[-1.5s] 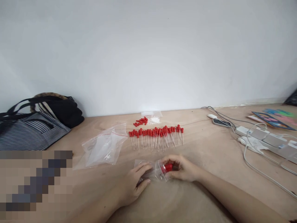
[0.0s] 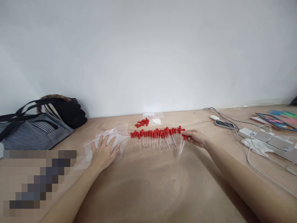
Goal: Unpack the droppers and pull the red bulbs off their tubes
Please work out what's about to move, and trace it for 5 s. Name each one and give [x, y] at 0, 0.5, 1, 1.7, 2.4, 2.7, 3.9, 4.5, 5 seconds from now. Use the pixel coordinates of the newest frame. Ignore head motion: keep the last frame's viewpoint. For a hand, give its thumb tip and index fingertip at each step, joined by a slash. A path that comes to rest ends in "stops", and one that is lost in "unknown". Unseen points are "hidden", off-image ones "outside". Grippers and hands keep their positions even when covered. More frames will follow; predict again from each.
small bunch of red-bulb droppers: [182, 142] [181, 135] hidden hidden hidden hidden hidden hidden hidden
batch of red-bulb droppers: [143, 139] [143, 139] [143, 139] [143, 137] [143, 137] [142, 137] [138, 136] stops
batch of red-bulb droppers: [169, 136] [169, 136] [169, 136] [170, 135] [172, 134] [173, 134] [181, 134] stops
left hand: [118, 145]/[116, 138] [154, 158]/[155, 146] [157, 152]/[158, 148] [161, 149]/[162, 143] [162, 148]/[161, 143] [156, 145]/[159, 140] [149, 144]/[150, 137] [143, 161]/[148, 159] [142, 158]/[145, 149]
right hand: [180, 134]/[182, 135] [173, 129]/[177, 129] [176, 132]/[182, 128] [162, 139]/[178, 127] [165, 138]/[169, 128] [168, 137]/[171, 127] [171, 137]/[175, 128] [174, 140]/[184, 129] [148, 136]/[150, 140]

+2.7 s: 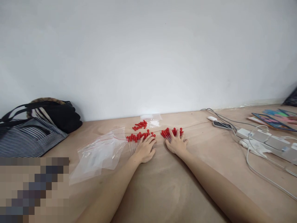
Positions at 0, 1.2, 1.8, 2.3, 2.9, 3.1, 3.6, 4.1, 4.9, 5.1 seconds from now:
batch of red-bulb droppers: [140, 141] [135, 140] stops
batch of red-bulb droppers: [172, 136] [180, 137] stops
red dropper bulb: hidden hidden hidden [145, 136] [152, 132] [151, 155] [151, 163] [138, 154] [108, 151] [107, 153]
clear dropper tube: hidden hidden hidden [144, 145] [156, 145] [159, 156] [158, 164] [164, 146] [159, 141] [149, 146]
left hand: [155, 149]/[157, 143] [147, 147]/[148, 140] [141, 167]/[146, 164] [140, 163]/[144, 153] [137, 162]/[141, 156] [142, 163]/[145, 153] [150, 163]/[152, 165] [136, 155]/[140, 153] [110, 152]/[108, 151] [110, 154]/[106, 155]
right hand: [167, 140]/[170, 130] [170, 140]/[174, 131] [173, 143]/[183, 132] [146, 139]/[149, 143] [154, 140]/[154, 143] [159, 155]/[158, 155] [156, 162]/[156, 164] [166, 148]/[161, 146] [157, 140]/[159, 142] [152, 146]/[156, 148]

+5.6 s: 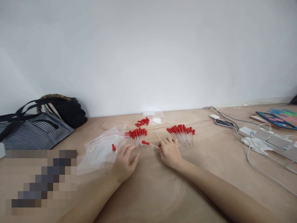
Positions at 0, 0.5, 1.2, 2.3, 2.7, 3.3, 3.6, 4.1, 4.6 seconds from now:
red dropper bulb: [145, 142] [150, 154] [142, 148] [119, 144] stops
clear dropper tube: [155, 146] [157, 155] [164, 144] [155, 141] [155, 137] stops
red dropper bulb: hidden hidden hidden hidden hidden [160, 141] [162, 134] [152, 160] [152, 162]
clear dropper tube: hidden hidden hidden hidden hidden [155, 152] [164, 145] [158, 161] [158, 163]
left hand: [136, 153]/[136, 147] [151, 157]/[153, 157] [141, 151]/[144, 150] [143, 142]/[142, 141] [148, 135]/[144, 135] [154, 155]/[152, 165] [155, 163]/[153, 157] [151, 161]/[153, 160] [152, 162]/[151, 166]
right hand: [159, 147]/[160, 148] [158, 156]/[158, 157] [167, 146]/[166, 151] [161, 150]/[159, 148] [166, 152]/[163, 151] [156, 152]/[154, 153] [163, 146]/[159, 148] [156, 161]/[155, 161] [155, 163]/[157, 165]

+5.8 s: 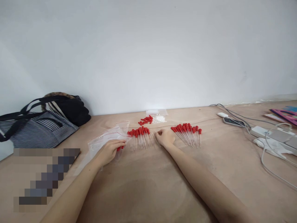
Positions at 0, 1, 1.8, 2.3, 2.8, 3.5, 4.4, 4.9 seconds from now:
red dropper bulb: [119, 148] hidden [120, 142] stops
red dropper bulb: hidden hidden [154, 130] [164, 139] [156, 158] [144, 152] [132, 146] [125, 143]
clear dropper tube: hidden hidden [151, 139] [161, 155] [163, 158] [165, 150] [158, 136] [160, 140]
left hand: [117, 145]/[126, 145] [137, 138]/[136, 137] [150, 140]/[148, 143] [159, 157]/[160, 162] [156, 159]/[158, 155] [142, 151]/[146, 151] [139, 136]/[140, 137] [151, 132]/[149, 134]
right hand: [157, 133]/[157, 135] [162, 139]/[160, 140] [165, 144]/[164, 143] [162, 148]/[159, 153] [162, 157]/[162, 157] [166, 149]/[165, 150] [159, 132]/[158, 135] [166, 142]/[165, 142]

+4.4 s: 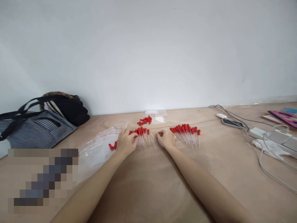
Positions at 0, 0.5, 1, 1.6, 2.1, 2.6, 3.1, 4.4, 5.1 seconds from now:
red dropper bulb: [130, 147] [124, 144] stops
red dropper bulb: [148, 131] [149, 131] [154, 141] [154, 161] [154, 164] [153, 164] [121, 148] hidden [118, 147]
clear dropper tube: [148, 141] [150, 139] [157, 157] [160, 162] [160, 164] [159, 165] [162, 143] hidden [161, 142]
red dropper bulb: hidden hidden hidden hidden hidden hidden hidden [145, 131] [150, 165]
clear dropper tube: hidden hidden hidden hidden hidden hidden hidden [146, 140] [160, 166]
left hand: [138, 137]/[138, 137] [150, 133]/[147, 134] [154, 151]/[156, 155] [154, 162]/[156, 159] [153, 162]/[153, 164] [151, 162]/[150, 168] [122, 148]/[126, 150] [131, 154]/[133, 155] [149, 164]/[152, 166]
right hand: [158, 133]/[157, 136] [165, 143]/[164, 143] [154, 148]/[150, 152] [157, 159]/[159, 161] [158, 162]/[160, 164] [157, 163]/[159, 165] [163, 143]/[161, 144] [146, 136]/[148, 142] [164, 169]/[167, 168]

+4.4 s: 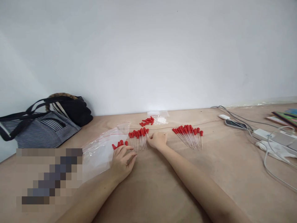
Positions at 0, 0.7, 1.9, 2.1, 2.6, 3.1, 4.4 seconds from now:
red dropper bulb: [148, 131] [153, 165] [151, 165] [145, 157] [117, 151] stops
clear dropper tube: [148, 140] [163, 167] [164, 165] [165, 153] [164, 136] [160, 137] [165, 142]
left hand: [135, 154]/[136, 155] [152, 165]/[155, 166] [152, 163]/[152, 167] [143, 156]/[144, 156] [116, 149]/[120, 151] [125, 147]/[126, 146] [157, 163]/[160, 160]
right hand: [149, 137]/[151, 142] [167, 170]/[170, 169] [163, 166]/[165, 168] [167, 153]/[164, 153] [163, 134]/[161, 135] [157, 136]/[157, 137] [168, 159]/[168, 162]

